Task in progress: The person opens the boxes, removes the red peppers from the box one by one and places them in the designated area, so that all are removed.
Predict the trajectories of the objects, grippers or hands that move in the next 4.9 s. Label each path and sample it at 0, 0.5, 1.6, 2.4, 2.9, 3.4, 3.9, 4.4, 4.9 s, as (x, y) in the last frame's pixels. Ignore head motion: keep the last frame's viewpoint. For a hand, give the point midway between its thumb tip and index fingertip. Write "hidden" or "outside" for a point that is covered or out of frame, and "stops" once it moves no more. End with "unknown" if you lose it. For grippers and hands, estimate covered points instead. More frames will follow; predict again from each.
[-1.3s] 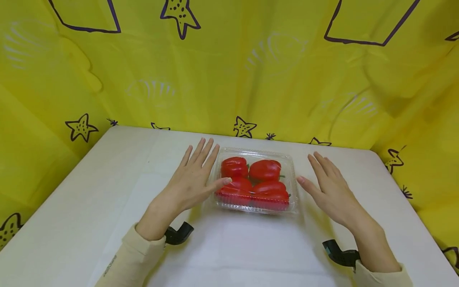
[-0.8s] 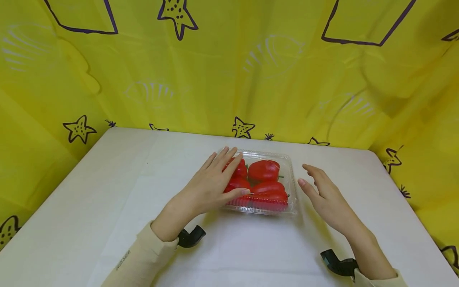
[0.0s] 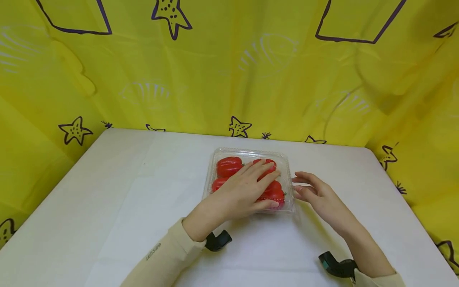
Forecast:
left hand: (282, 188) (295, 203) (297, 208) (297, 204) (297, 203) (284, 197) (243, 179) (227, 184) (225, 183)
right hand: (300, 180) (298, 186) (298, 196) (296, 196) (295, 195) (296, 195) (296, 190) (296, 183) (292, 187)

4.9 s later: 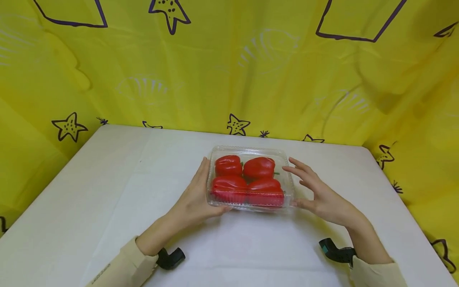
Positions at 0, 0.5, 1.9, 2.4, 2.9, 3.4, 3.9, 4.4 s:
right hand: (291, 186) (289, 185) (292, 183) (295, 181) (299, 175) (301, 165) (303, 155) (306, 152)

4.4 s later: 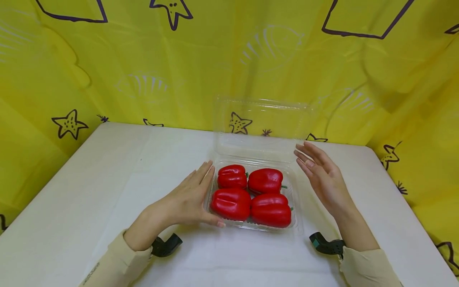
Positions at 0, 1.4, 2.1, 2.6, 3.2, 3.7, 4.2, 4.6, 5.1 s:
clear plastic clamshell box: (255, 179) (259, 192) (259, 189) stops
left hand: (222, 195) (227, 207) unknown
right hand: (310, 152) (305, 161) (303, 160) (302, 161) (301, 165) (289, 176) (278, 195) (275, 205) (274, 212)

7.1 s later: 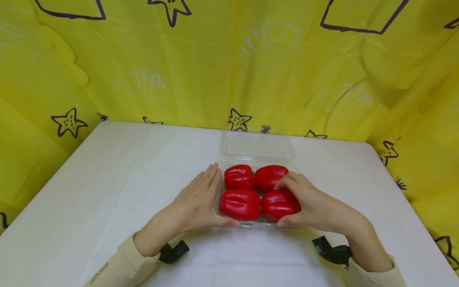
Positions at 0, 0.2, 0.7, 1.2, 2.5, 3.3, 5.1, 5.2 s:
red bell pepper: (280, 206) (280, 205) (282, 203) (292, 197) (318, 172) (322, 169) (321, 173) (321, 174)
right hand: (278, 208) (274, 205) (279, 201) (288, 194) (317, 168) (321, 169) (318, 173) (318, 173)

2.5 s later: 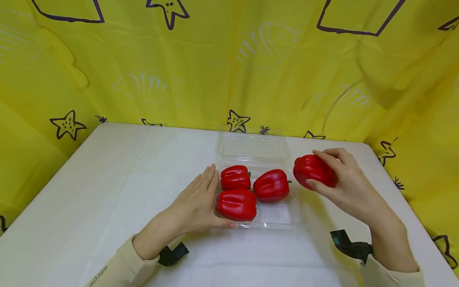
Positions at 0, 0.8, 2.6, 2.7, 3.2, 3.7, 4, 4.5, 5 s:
right hand: (315, 169) (319, 170) (317, 173) (317, 173) (317, 171) (299, 172) (283, 184) (273, 194) (272, 193)

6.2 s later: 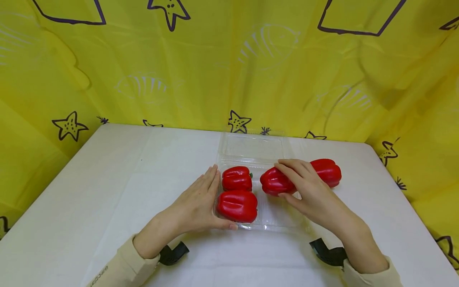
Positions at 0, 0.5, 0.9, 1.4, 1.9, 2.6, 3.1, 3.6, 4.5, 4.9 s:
red bell pepper: (280, 181) (289, 174) (296, 171) (310, 164) (330, 160) (351, 160) (360, 162) (365, 166) (363, 174) (361, 176)
right hand: (282, 182) (291, 176) (299, 172) (314, 166) (335, 161) (356, 161) (366, 161) (372, 164) (367, 172) (363, 174)

